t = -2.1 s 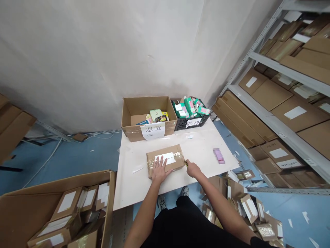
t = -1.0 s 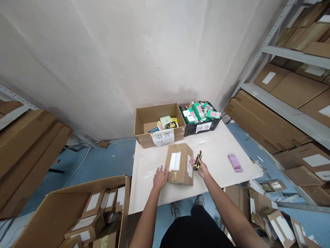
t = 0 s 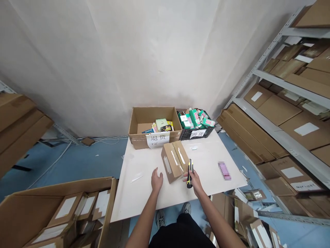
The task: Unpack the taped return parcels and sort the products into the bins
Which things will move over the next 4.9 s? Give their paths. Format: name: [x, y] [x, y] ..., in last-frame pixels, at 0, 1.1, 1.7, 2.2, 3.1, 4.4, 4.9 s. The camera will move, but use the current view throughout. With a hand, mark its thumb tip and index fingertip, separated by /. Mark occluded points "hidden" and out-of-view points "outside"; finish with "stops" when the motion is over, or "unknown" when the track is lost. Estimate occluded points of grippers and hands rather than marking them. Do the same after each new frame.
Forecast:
taped brown cardboard parcel: [175, 161] [176, 165] [177, 165] [175, 169] [174, 169] [171, 165] [171, 165]
black and yellow utility knife: [190, 174] [174, 156] [190, 180] [194, 164] [195, 174] [194, 156] [186, 163]
left hand: [161, 172]/[158, 166] [176, 177]/[172, 162] [174, 178]/[172, 162] [177, 184]/[171, 171] [179, 179]/[175, 168] [170, 176]/[164, 168] [162, 172]/[158, 165]
right hand: [188, 169]/[187, 170] [175, 163]/[174, 155] [193, 188]/[190, 180] [187, 170]/[196, 162] [197, 179]/[196, 173] [186, 162]/[195, 154] [179, 167]/[188, 160]

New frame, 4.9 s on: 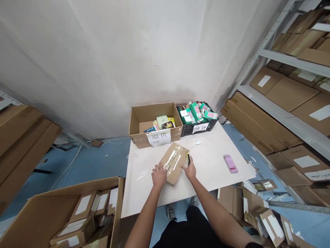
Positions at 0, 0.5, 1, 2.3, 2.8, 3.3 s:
black and yellow utility knife: [189, 160] [189, 163] [183, 149] [196, 167] [207, 175] [205, 160]
left hand: [165, 170]/[161, 163] [168, 172]/[174, 160] [174, 179]/[174, 165] [178, 168]/[173, 160] [182, 167]/[175, 159] [181, 166]/[173, 159]
right hand: [182, 164]/[191, 156] [185, 170]/[191, 160] [182, 159]/[183, 146] [196, 171]/[196, 167] [207, 173]/[207, 178] [211, 162]/[212, 163]

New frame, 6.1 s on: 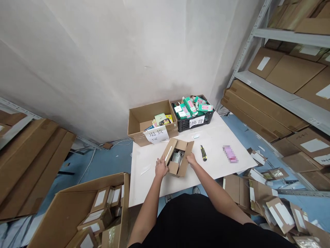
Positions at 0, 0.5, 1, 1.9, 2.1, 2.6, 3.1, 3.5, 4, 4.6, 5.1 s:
taped brown cardboard parcel: [177, 158] [179, 157] [183, 158] [169, 157] [170, 154] [169, 155] [170, 154] [170, 154] [170, 154] [170, 154] [171, 159]
black and yellow utility knife: [203, 153] [203, 153] [203, 153] [203, 153] [203, 153] [203, 152] [197, 154] [193, 151] [205, 153] [209, 159] [209, 159]
left hand: [166, 167]/[162, 156] [167, 167]/[162, 157] [169, 170]/[170, 161] [184, 173]/[177, 159] [185, 168]/[177, 157] [184, 167]/[177, 157] [186, 166]/[178, 155] [186, 164]/[179, 155] [186, 165]/[179, 155] [186, 163]/[178, 154] [181, 177]/[181, 178]
right hand: [184, 156]/[184, 153] [188, 154]/[186, 151] [191, 153]/[193, 148] [180, 148]/[178, 145] [188, 147]/[187, 142] [202, 157]/[204, 155] [200, 156]/[199, 153] [195, 153]/[195, 152] [206, 154]/[207, 155] [195, 151]/[197, 148] [183, 153]/[184, 147]

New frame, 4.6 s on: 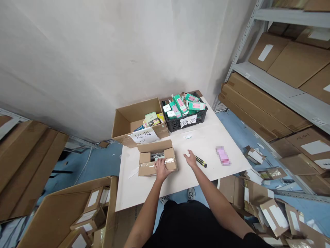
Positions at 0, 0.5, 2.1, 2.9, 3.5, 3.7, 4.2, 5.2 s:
taped brown cardboard parcel: [157, 158] [158, 164] [132, 168] [134, 166] [131, 166] [131, 166] [126, 169] [128, 170]
small green and white product box: [159, 156] [159, 156] [159, 156] [132, 166] [109, 164] [131, 158] [163, 158] [171, 158]
left hand: [173, 168]/[166, 158] [166, 184]/[167, 185] [136, 184]/[129, 178] [131, 187]/[129, 186] [126, 185]/[125, 185] [125, 184]/[123, 185] [123, 183]/[118, 172] [172, 163]/[171, 151]
right hand: [184, 154]/[187, 150] [172, 157]/[174, 150] unknown

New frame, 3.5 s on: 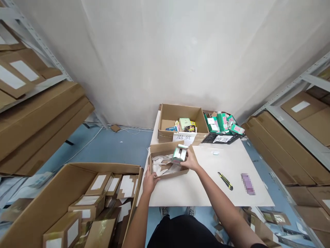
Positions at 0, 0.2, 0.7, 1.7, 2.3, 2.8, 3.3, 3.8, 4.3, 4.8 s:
small green and white product box: [180, 154] [197, 155] [199, 166] [198, 167] [201, 168] [209, 166] [218, 172] stops
light green bottle: hidden hidden hidden hidden [207, 166] [233, 153] [236, 154] [244, 155] stops
left hand: [158, 179]/[156, 178] [157, 178]/[155, 178] [161, 176]/[158, 164] [206, 172]/[205, 160] [206, 173]/[203, 162] [214, 175]/[204, 155] [244, 155]/[228, 135] [256, 155]/[228, 134] [255, 156]/[228, 136] [255, 153]/[232, 133]
right hand: [179, 163]/[181, 150] [198, 161]/[202, 150] [201, 169]/[203, 161] [212, 168]/[210, 159] [206, 170]/[207, 165] [236, 149]/[237, 139] [244, 160]/[237, 142] [243, 168]/[245, 146] [243, 172]/[246, 150] [245, 168]/[245, 149]

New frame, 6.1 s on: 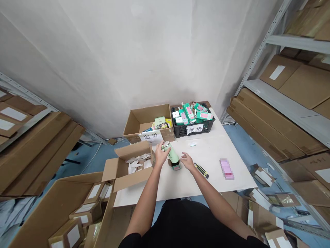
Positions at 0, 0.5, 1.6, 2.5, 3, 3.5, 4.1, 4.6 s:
light green bottle: [171, 153] [174, 158] [174, 162] [174, 162] [174, 162] hidden hidden hidden
left hand: [170, 148]/[165, 141] [176, 161]/[173, 151] [170, 160]/[172, 159] [171, 161]/[173, 162] [169, 161]/[169, 158] [171, 162]/[171, 159] [171, 167]/[172, 162] [173, 168]/[174, 162]
right hand: [179, 159]/[180, 153] [178, 159]/[180, 163] [179, 160]/[180, 164] [178, 162]/[179, 165] [179, 161]/[179, 164] [176, 167]/[174, 163] [177, 165]/[176, 161] [176, 169]/[175, 160]

